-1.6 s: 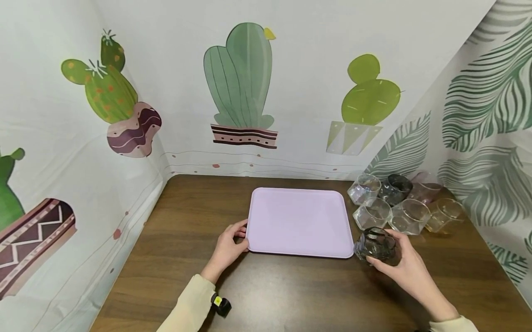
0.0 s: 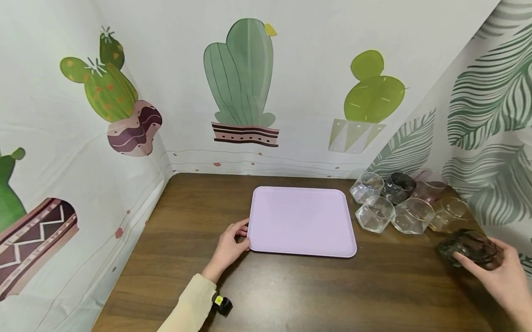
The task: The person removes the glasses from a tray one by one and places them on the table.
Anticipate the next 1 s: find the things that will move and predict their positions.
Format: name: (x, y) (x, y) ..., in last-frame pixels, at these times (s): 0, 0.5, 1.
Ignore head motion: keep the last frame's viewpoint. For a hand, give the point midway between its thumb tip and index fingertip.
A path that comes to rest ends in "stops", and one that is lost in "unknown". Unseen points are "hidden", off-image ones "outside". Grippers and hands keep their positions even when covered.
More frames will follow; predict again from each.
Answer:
right hand: (471, 248) (474, 249) (482, 246)

